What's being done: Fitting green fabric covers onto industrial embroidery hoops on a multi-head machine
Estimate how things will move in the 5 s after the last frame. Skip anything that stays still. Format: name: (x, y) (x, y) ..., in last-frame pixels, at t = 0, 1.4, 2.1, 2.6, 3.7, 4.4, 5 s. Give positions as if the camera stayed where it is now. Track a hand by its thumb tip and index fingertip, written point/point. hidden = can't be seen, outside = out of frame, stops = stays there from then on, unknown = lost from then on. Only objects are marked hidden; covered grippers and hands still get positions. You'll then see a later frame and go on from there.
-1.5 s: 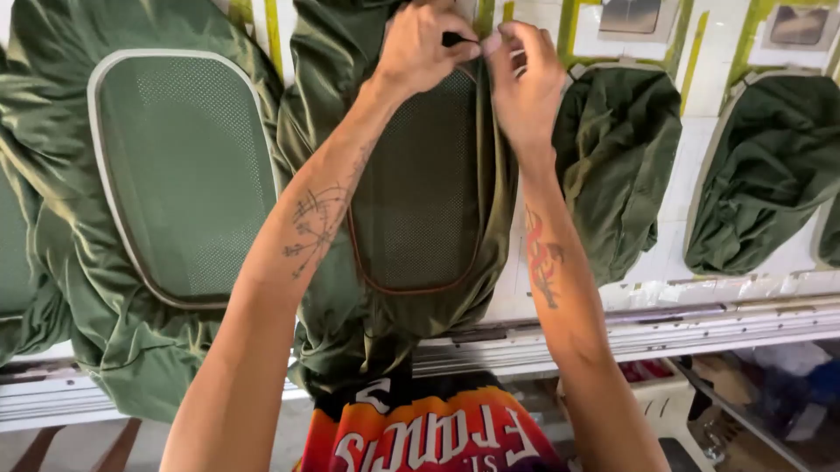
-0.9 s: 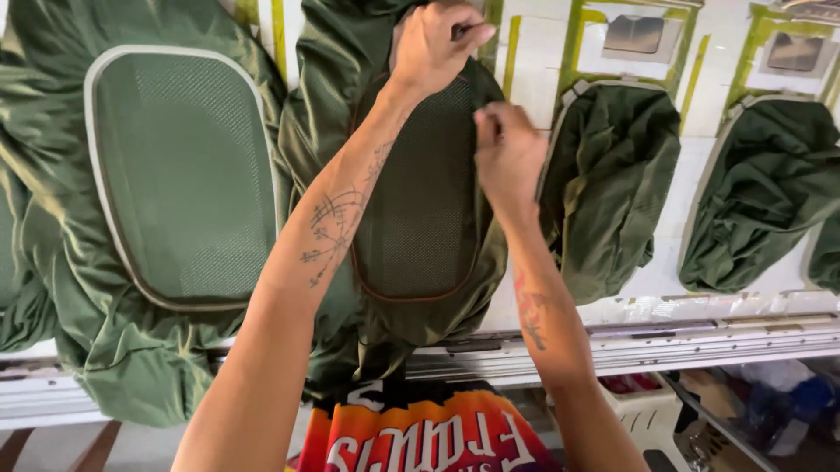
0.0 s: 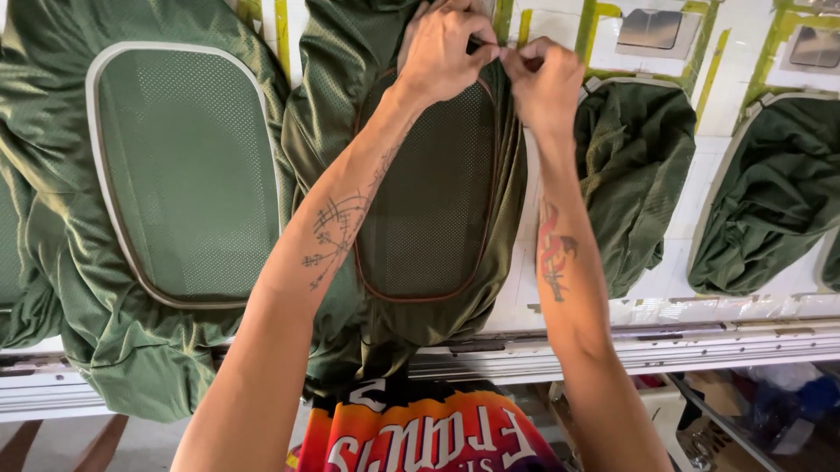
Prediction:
left hand: (497, 46)/(489, 49) (502, 52)/(476, 40) (509, 150)/(523, 144) (527, 150)/(545, 122) (469, 282)/(463, 280) stops
right hand: (504, 49)/(508, 66) (506, 50)/(511, 78) (498, 235)/(532, 219) (488, 287)/(501, 283) (491, 246)/(505, 277) (487, 227)/(516, 231) (505, 204)/(512, 218)

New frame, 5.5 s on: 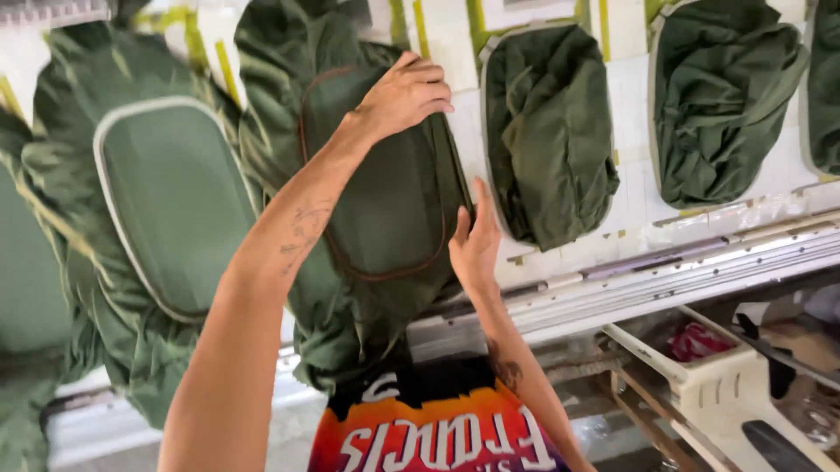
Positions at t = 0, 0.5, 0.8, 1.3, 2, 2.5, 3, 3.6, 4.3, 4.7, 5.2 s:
green fabric cover with white hoop: (549, 135) (549, 135) (549, 135) (549, 135) (549, 135) (549, 135) (549, 135) (549, 135) (549, 135) (549, 135) (576, 111)
left hand: (453, 106)/(444, 103) outside (391, 51)/(388, 41) (391, 31)/(390, 35) (390, 28)/(389, 34) (398, 22)/(376, 33) (378, 13)/(376, 7) (464, 79)/(467, 32) (324, 31)/outside (486, 194)/(485, 174) (600, 209)/(551, 174)
right hand: (462, 210)/(478, 183) (401, 76)/(403, 54) (408, 51)/(407, 44) (398, 39)/(399, 42) (393, 48)/(405, 48) (406, 35)/(410, 42) (403, 34)/(445, 47) (421, 184)/(446, 146) (366, 104)/(369, 64) (540, 176)/(609, 137) (746, 6)/outside

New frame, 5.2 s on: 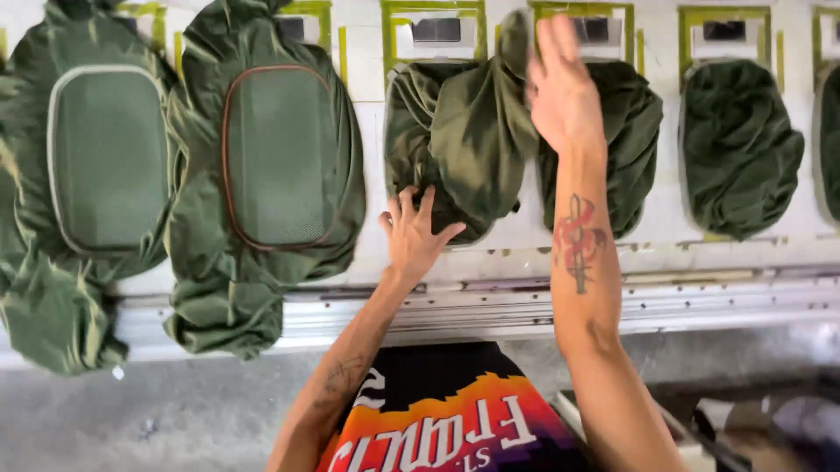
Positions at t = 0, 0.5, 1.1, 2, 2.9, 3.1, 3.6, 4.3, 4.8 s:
green fabric cover with white hoop: (459, 138) (466, 139) (446, 139) (416, 177) (415, 186) (416, 179) (428, 164) (424, 182) (433, 190)
left hand: (463, 221)/(428, 185) (399, 218)/(392, 217) (385, 230)/(373, 222) (341, 218)/(366, 202) (419, 265)/(420, 250) (447, 323)/(457, 303) (338, 175)/(340, 164) (339, 252)/(329, 237) (404, 325)/(413, 299)
right hand: (557, 56)/(556, 28) (547, 83)/(554, 102) (487, 152)/(497, 144) (433, 108)/(423, 83) (520, 114)/(524, 101) (519, 50)/(514, 3) (494, 191)/(504, 191) (431, 325)/(421, 327) (490, 264)/(483, 264)

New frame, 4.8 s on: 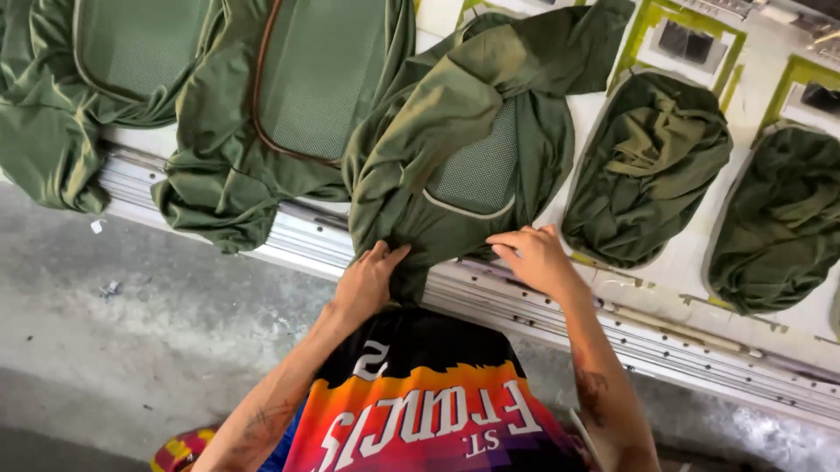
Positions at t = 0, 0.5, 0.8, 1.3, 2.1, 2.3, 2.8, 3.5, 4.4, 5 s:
green fabric cover with white hoop: (466, 155) (468, 145) (458, 102) (473, 142) (480, 117) (481, 100) (476, 117) (484, 102) stops
left hand: (388, 278)/(406, 257) (413, 97)/(426, 72) (408, 68)/(415, 20) (449, 66)/(465, 35) outside outside (466, 40)/outside outside outside outside
right hand: (495, 249)/(487, 247) (597, 47)/(589, 41) (457, 35)/outside (587, 129)/(580, 128) (566, 58)/(579, 41) outside outside outside outside outside

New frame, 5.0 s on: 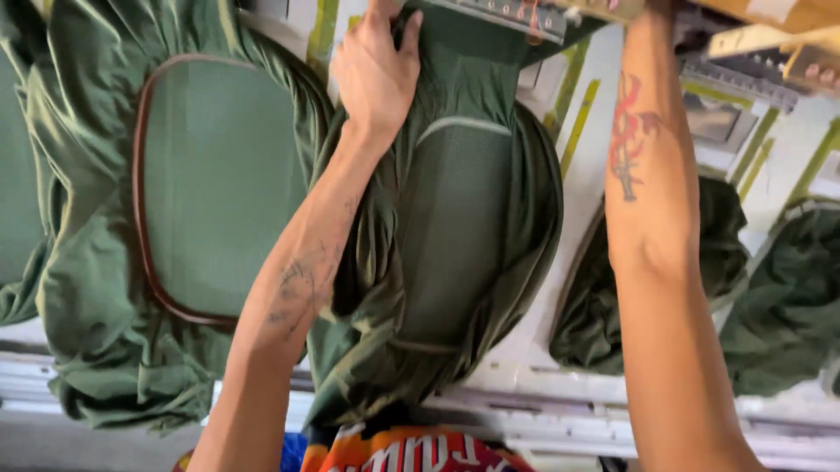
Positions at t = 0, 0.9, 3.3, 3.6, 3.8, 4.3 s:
green fabric cover with white hoop: (449, 236) (442, 257) (439, 238) (449, 238) stops
left hand: (417, 20)/(394, 30) (401, 242)/(413, 193) (568, 157)/(560, 145) (579, 155)/(564, 149) (544, 170)/(564, 125) (549, 140)/(529, 130)
right hand: (575, 2)/outside (546, 308)/(552, 282) (492, 367)/(529, 366) (541, 175)/(583, 164) (572, 173)/(577, 182) (583, 145)/(573, 166)

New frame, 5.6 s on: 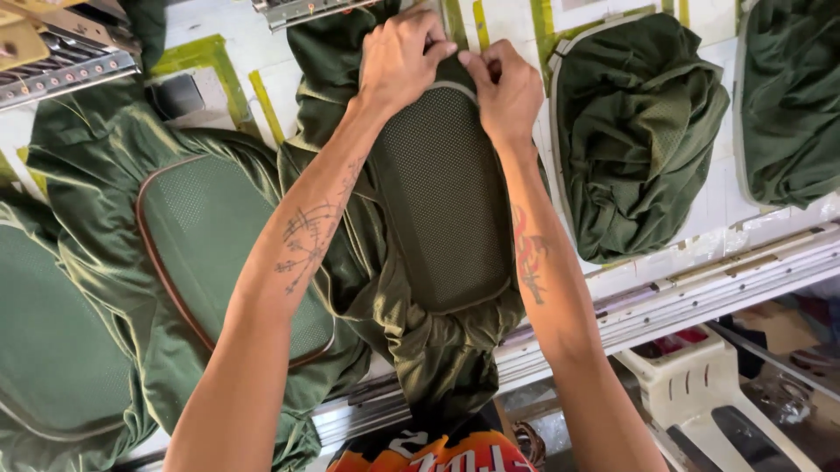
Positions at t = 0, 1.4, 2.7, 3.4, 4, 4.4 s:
green fabric cover with white hoop: (430, 203) (435, 202) (422, 230) (438, 200) (444, 197) (437, 192)
left hand: (455, 41)/(434, 48) (397, 63)/(351, 0) (404, 323)/(357, 324) (402, 226)/(365, 206) (372, 123)/(314, 99) (372, 121)/(313, 99)
right hand: (468, 50)/(487, 69) outside (283, 152)/(280, 141) (308, 179)/(306, 142) (358, 109)/(313, 60) (330, 63)/(308, 28)

